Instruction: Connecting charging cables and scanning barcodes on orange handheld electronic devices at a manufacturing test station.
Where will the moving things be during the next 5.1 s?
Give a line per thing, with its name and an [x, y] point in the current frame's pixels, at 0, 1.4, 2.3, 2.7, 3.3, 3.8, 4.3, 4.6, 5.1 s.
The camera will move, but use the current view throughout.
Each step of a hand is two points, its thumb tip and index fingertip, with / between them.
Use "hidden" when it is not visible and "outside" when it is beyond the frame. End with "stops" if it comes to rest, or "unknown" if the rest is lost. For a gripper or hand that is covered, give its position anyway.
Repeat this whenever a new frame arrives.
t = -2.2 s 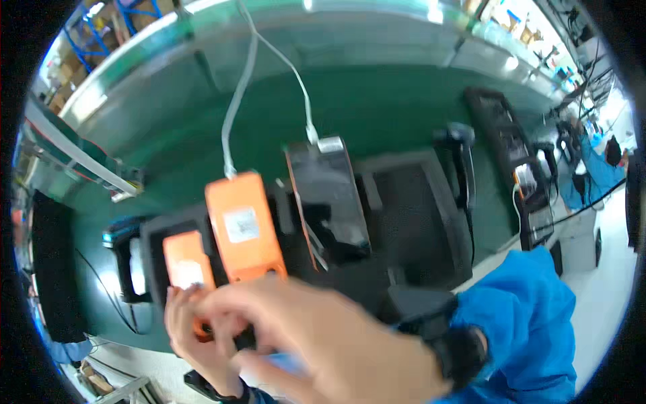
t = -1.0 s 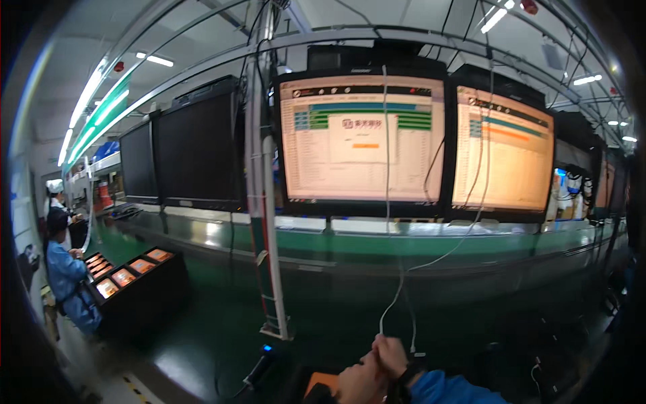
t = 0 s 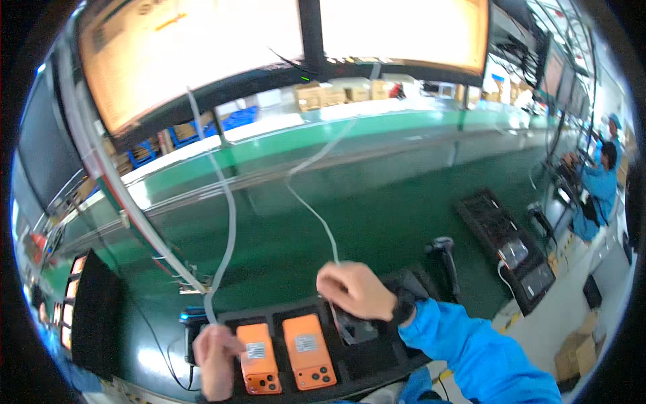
orange phone: [353, 318] [345, 282] [359, 303] [357, 302] [350, 288] [354, 292] [347, 290] stops
white charging cable: [308, 162] [361, 114] [378, 119] [371, 124] [374, 105] [369, 114] [365, 112] stops
left hand: [217, 332]/[227, 342] [334, 297]/[321, 294] stops
right hand: [321, 290]/[324, 286] [336, 277]/[344, 275] [344, 276]/[356, 275] [342, 276]/[352, 274] [340, 275]/[349, 271] stops

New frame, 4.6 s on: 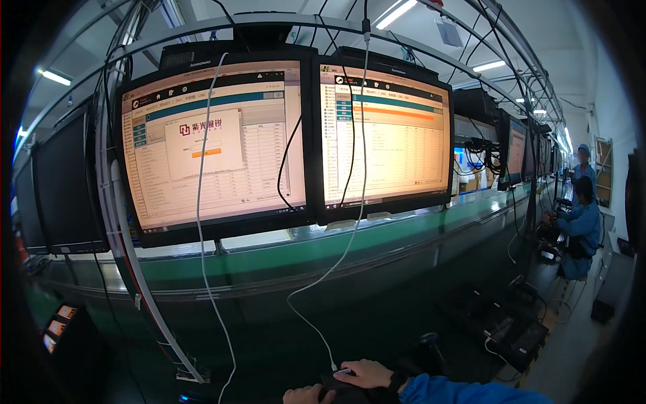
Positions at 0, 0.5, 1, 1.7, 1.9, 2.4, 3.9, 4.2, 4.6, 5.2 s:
black foam tray: outside outside outside outside outside outside [305, 330] [305, 322] [322, 320] [322, 320]
orange phone: outside outside outside outside outside outside [254, 339] [260, 334] [282, 331] [282, 331]
orange phone: outside outside outside outside outside outside [283, 333] [288, 326] [308, 321] [308, 321]
orange phone: [344, 388] [344, 387] [351, 396] outside outside outside [318, 323] [320, 315] [368, 301] [368, 301]
white charging cable: [201, 242] [201, 242] [201, 242] [201, 242] [201, 242] [201, 242] [201, 242] [201, 242] [201, 242] [259, 296]
white charging cable: [353, 234] [352, 233] [355, 224] [370, 265] [332, 265] [327, 270] [323, 262] [323, 262] [381, 275] [408, 247]
left hand: [334, 392]/[320, 392] [334, 391]/[320, 392] [322, 384]/[316, 384] [298, 374]/[301, 376] [300, 372]/[303, 376] [300, 374]/[303, 379] outside outside [265, 398]/[244, 376] [250, 396]/[260, 396]
right hand: [334, 376]/[343, 373] [334, 374]/[342, 371] [327, 369]/[335, 369] [350, 362]/[353, 377] [364, 350]/[369, 365] [362, 364]/[359, 381] [299, 350]/[297, 344] [293, 339]/[297, 338] [326, 346]/[344, 331] outside

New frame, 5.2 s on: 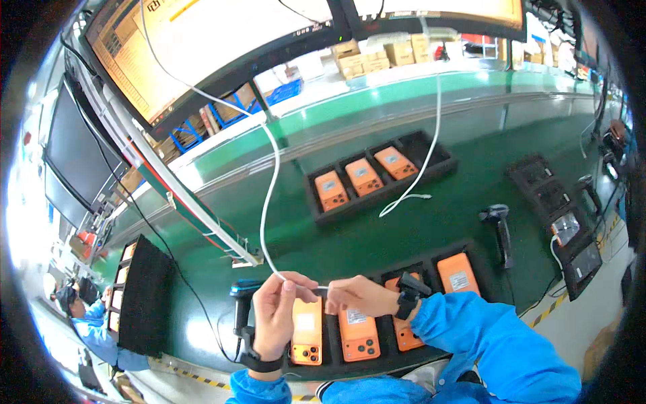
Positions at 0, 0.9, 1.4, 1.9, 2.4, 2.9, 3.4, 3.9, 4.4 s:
orange phone: [307, 330] [307, 330] [307, 330] [307, 330] [307, 330] [310, 316] [327, 324] stops
white charging cable: [275, 146] [190, 129] [249, 162] [245, 170] [192, 131] [221, 125] [333, 119] [339, 152] [324, 162]
black and blue barcode scanner: [243, 303] [234, 316] [273, 346] [271, 348] [245, 317] stops
left hand: [291, 280]/[304, 278] [246, 329]/[243, 331] [285, 363]/[283, 358] [282, 366]/[280, 360] [245, 321]/[232, 316] [321, 313]/[301, 295] [353, 323]/[331, 303] [349, 329]/[321, 310] [345, 328]/[324, 313]
right hand: [330, 295]/[332, 306] [341, 285]/[341, 292] [339, 290]/[339, 292] [336, 290]/[336, 293] [337, 301]/[329, 297] [334, 293]/[325, 289] [343, 286]/[344, 289] [336, 298]/[336, 295] [332, 306]/[333, 303]

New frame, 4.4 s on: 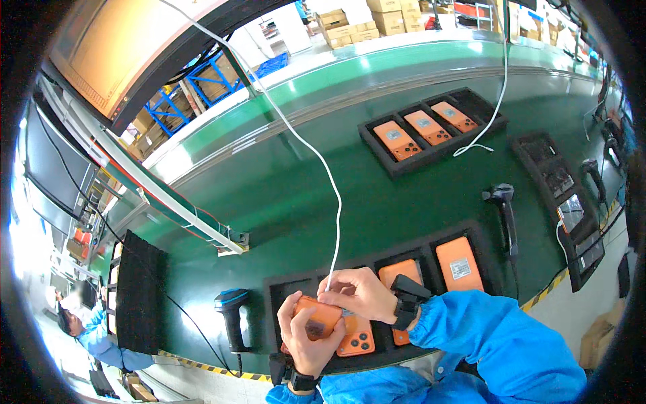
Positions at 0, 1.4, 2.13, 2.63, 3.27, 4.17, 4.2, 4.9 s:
orange phone: [318, 320] hidden [288, 303] stops
orange phone: [460, 268] [460, 268] [460, 268] [460, 268] [460, 268] [469, 278] [472, 279] [479, 287]
white charging cable: [301, 139] [215, 121] stops
white charging cable: [505, 83] [505, 83] [505, 83] [505, 83] [505, 83] [468, 66] [444, 65] [411, 115]
black barcode scanner: [505, 214] [503, 218] [504, 266] [492, 287] [497, 229] [492, 227] stops
left hand: [337, 321]/[312, 308] [437, 267]/[440, 250] [443, 267]/[436, 247] [444, 263]/[436, 245] [442, 268]/[435, 247] [455, 281]/[449, 247] [460, 283]/[454, 247] [463, 296]/[468, 263]
right hand: [321, 299]/[322, 295] [476, 228]/[488, 204] [508, 271]/[499, 268] [499, 298]/[496, 300] [501, 212]/[504, 214] [486, 158]/[489, 159] [487, 163]/[489, 164] [482, 259]/[477, 252]

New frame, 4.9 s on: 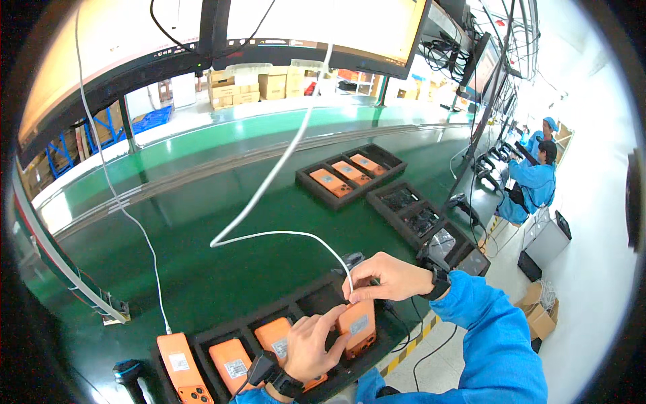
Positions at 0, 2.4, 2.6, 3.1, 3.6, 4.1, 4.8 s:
orange phone: [357, 325] [319, 297] stops
white charging cable: [264, 187] [308, 58] stops
left hand: [346, 336]/[341, 308] [273, 317]/[263, 301] [269, 319]/[260, 306] [262, 324]/[251, 317] [256, 330]/[247, 316] [258, 327]/[250, 308] [254, 330]/[246, 308]

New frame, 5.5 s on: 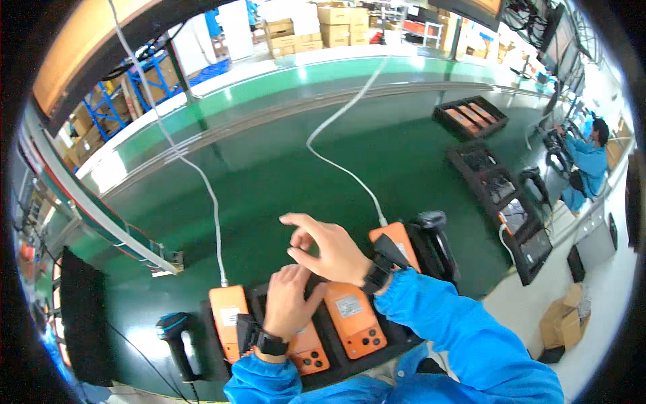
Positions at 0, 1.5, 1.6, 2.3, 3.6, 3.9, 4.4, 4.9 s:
right hand: [293, 253]/[285, 222] [304, 263]/[297, 259] stops

